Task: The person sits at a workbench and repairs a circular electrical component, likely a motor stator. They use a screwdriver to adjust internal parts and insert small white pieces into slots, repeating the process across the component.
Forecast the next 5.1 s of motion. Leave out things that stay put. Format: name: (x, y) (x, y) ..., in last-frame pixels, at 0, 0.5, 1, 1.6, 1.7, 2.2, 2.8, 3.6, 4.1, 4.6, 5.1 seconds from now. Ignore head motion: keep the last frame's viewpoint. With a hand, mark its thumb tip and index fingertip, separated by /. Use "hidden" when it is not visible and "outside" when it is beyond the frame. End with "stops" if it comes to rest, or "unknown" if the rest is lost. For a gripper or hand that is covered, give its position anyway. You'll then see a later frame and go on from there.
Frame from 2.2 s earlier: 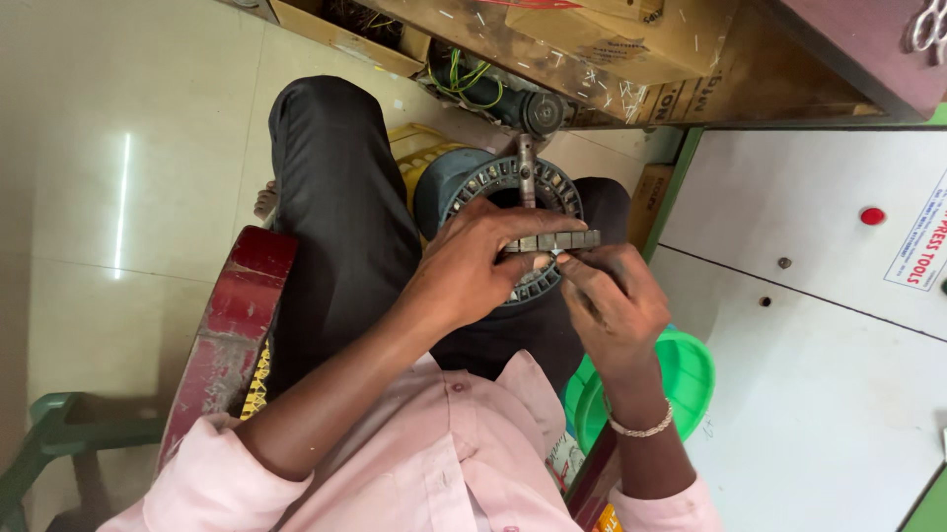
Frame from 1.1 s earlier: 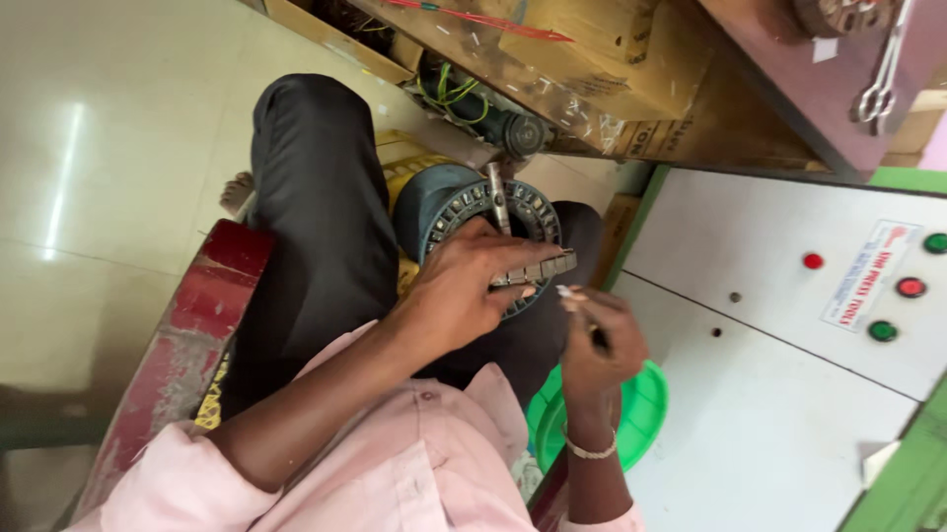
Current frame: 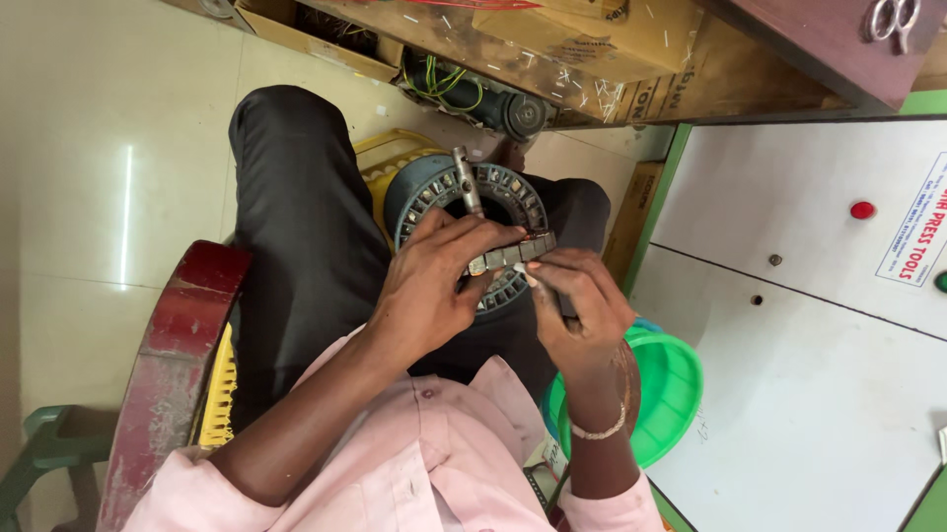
small white insulation piece: (519, 267) (510, 269) (506, 264) (509, 265) (511, 263) (515, 258) (557, 284) (517, 275) (509, 270) (510, 263) (514, 262)
thin dark metal blade tool: (564, 303) (546, 314) (538, 313) (529, 311) (534, 312) (540, 305) (594, 310) (555, 306) (554, 300) (554, 295) (551, 302)
left hand: (491, 275)/(518, 229) (495, 282)/(509, 226) (489, 277)/(506, 227) stops
right hand: (534, 274)/(541, 269) (519, 276)/(527, 270) (513, 280)/(516, 267) (518, 281)/(516, 273) (520, 281)/(516, 273) (526, 284)/(524, 270) (563, 282)/(573, 283) (524, 275)/(534, 272) (531, 272)/(519, 265) (524, 266)/(532, 259) (527, 267)/(530, 264)

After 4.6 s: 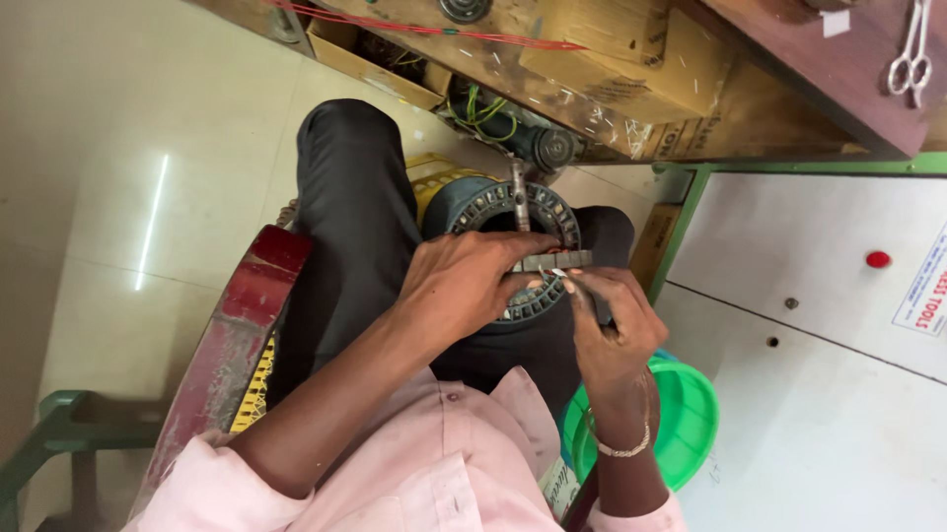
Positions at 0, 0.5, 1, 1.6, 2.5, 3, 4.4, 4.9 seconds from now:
small white insulation piece: (558, 273) (561, 273) (537, 297) (526, 293) (555, 274) (555, 274) (550, 261) (556, 268)
thin dark metal blade tool: (598, 306) (594, 313) (561, 340) (553, 323) (576, 317) (591, 313) (580, 310) (581, 316)
left hand: (536, 282)/(552, 237) (535, 282)/(551, 240) (525, 282)/(550, 236) (518, 274)/(556, 236) (527, 274)/(555, 235) (532, 277)/(558, 235) (529, 267)/(550, 227) (534, 277)/(551, 229)
right hand: (570, 278)/(580, 270) (572, 279)/(577, 275) (545, 295)/(551, 303) (530, 287)/(546, 298) (568, 282)/(566, 283) (566, 279)/(572, 276) (564, 277)/(557, 267) (572, 285)/(564, 274)

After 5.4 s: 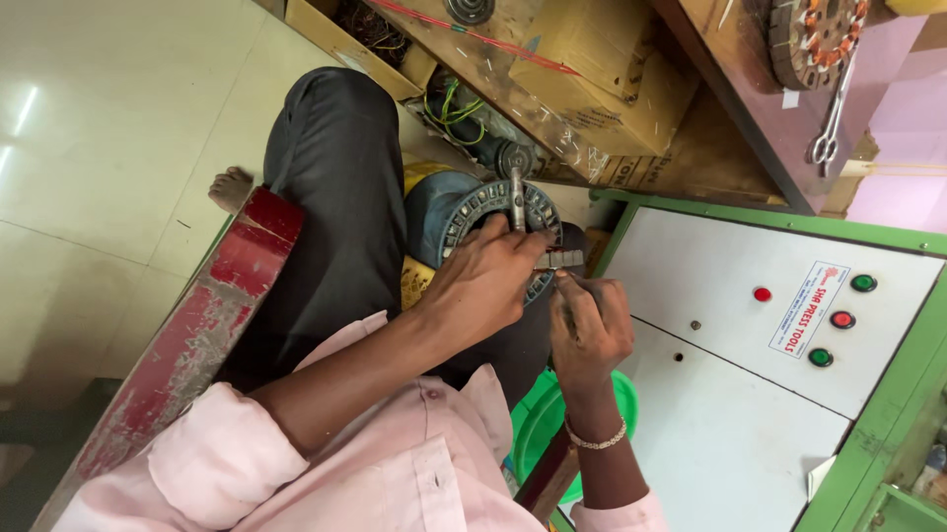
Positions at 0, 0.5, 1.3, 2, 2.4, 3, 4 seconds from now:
copper-wound stator on a steel shaft: (536, 260) (529, 268) (528, 268) (525, 271) (531, 269) (524, 278) (518, 298)
small white insulation piece: hidden hidden (545, 278) (544, 281) (543, 283) (530, 292) hidden
left hand: (515, 275)/(543, 235) (522, 287)/(558, 247) (520, 285)/(556, 248) (516, 294)/(554, 255) (509, 300)/(549, 250) (504, 303)/(550, 262) (511, 317)/(520, 279)
right hand: (561, 286)/(564, 277) (557, 293)/(561, 288) (557, 288)/(555, 284) (550, 291)/(547, 284) (552, 289)/(555, 285) (544, 295)/(612, 271) (526, 306)/(551, 283)

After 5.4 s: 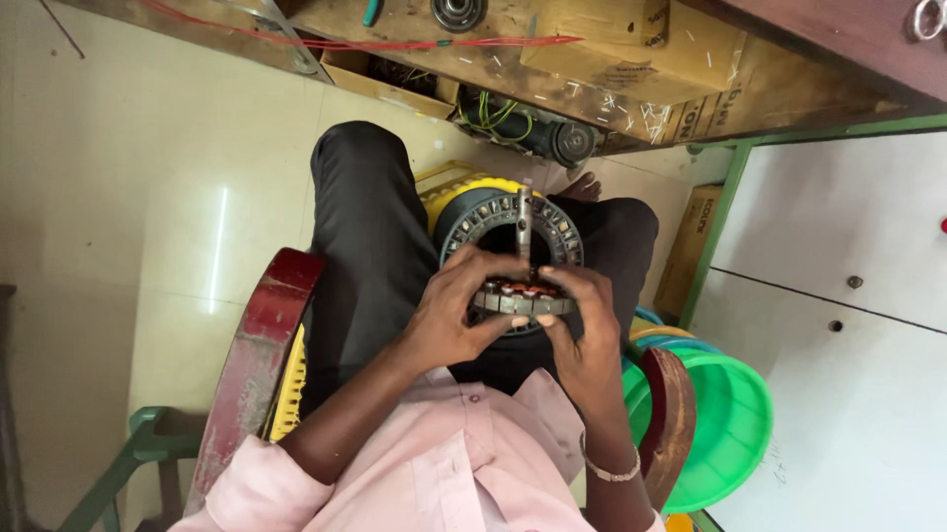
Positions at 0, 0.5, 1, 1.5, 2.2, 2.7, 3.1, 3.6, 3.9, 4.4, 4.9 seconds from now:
copper-wound stator on a steel shaft: (522, 301) (530, 273) (525, 274) (523, 276) (511, 276) (530, 262) (527, 277) (525, 279) (529, 278) (526, 281) (521, 283)
green-handled screwdriver: hidden hidden hidden hidden outside (635, 97) (678, 294) (589, 305) (676, 276) (616, 303) (595, 300)
left hand: (518, 317)/(520, 263) (512, 289)/(526, 249) (527, 297)/(541, 254) (511, 289)/(540, 254) (513, 307)/(529, 239) (477, 299)/(476, 241) (517, 290)/(522, 254) (517, 296)/(529, 262) (518, 295)/(531, 258) (519, 295)/(534, 256) (529, 304)/(542, 266)
right hand: (535, 308)/(550, 273) (547, 306)/(584, 293) (555, 289)/(555, 290) (549, 286)/(551, 297) (628, 131)/(623, 122) unknown

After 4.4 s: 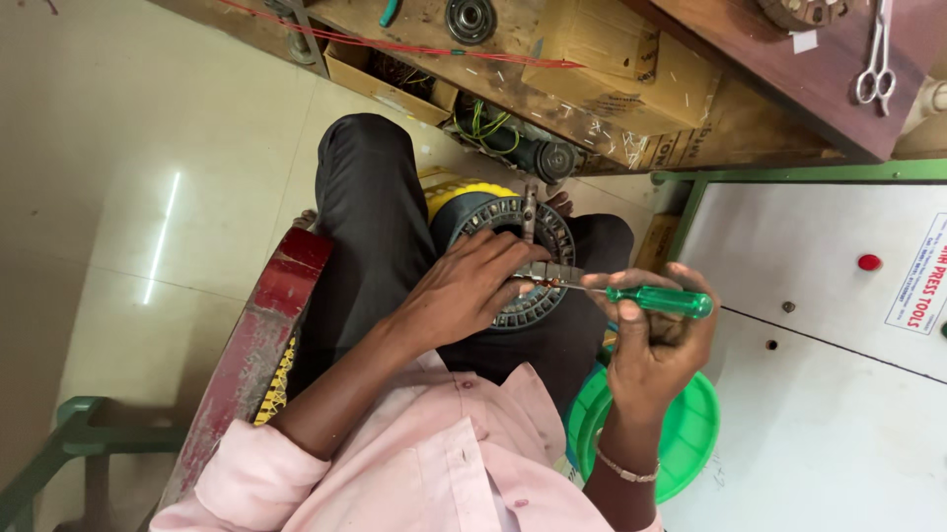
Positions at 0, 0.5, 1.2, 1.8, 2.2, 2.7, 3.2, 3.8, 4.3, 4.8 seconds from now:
green-handled screwdriver: (624, 296) (603, 293) (610, 322) (604, 310) (631, 302) (627, 302) (613, 297) (598, 352) (675, 56) outside
steel scissors: (879, 56) (879, 56) (879, 56) (879, 56) (879, 56) (879, 56) (879, 56) (879, 56) (879, 56) (872, 28)
left hand: (524, 288)/(542, 251) (533, 296)/(550, 261) (538, 296)/(553, 257) (538, 296)/(552, 257) (536, 294)/(556, 256) (531, 295)/(562, 255) (534, 294)/(560, 255) (535, 296)/(566, 249) (535, 302)/(551, 241) (368, 63)/(360, 39)
right hand: (624, 295)/(670, 263) (592, 298)/(634, 267) (598, 319)/(631, 304) (594, 307)/(624, 291) (630, 302)/(662, 285) (627, 305)/(656, 285) (609, 300)/(637, 278) (579, 331)/(607, 338) (704, 44)/outside (841, 92)/(856, 89)

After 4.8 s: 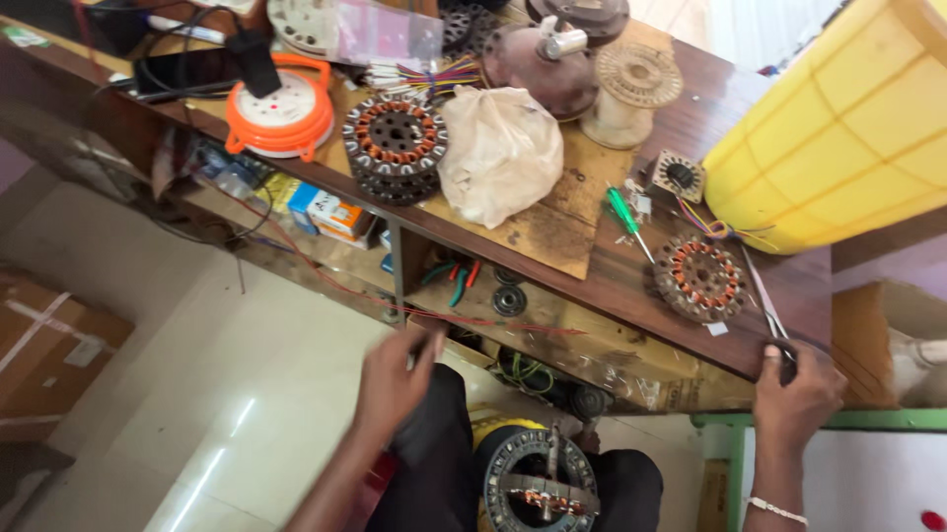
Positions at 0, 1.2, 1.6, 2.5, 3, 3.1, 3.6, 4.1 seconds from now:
steel scissors: (769, 313) (767, 316) (769, 316) (773, 367) (605, 433) (593, 426) (587, 425) (606, 425)
small white insulation piece: hidden hidden hidden (489, 316) (584, 365) (589, 367) (583, 367) (564, 358)
left hand: (441, 337)/(439, 324) (480, 176)/(483, 173) (484, 147)/(471, 149) (483, 313)/(487, 300) (579, 361)/(581, 360) (585, 361)/(586, 361) (582, 358)/(580, 365) (561, 350)/(561, 344)
right hand: (771, 352)/(781, 350) (775, 365)/(773, 361) (773, 366)/(773, 363) (745, 397)/(777, 370) (586, 494)/(578, 462) (577, 497)/(568, 463) (571, 496)/(565, 475) (578, 489)/(572, 458)

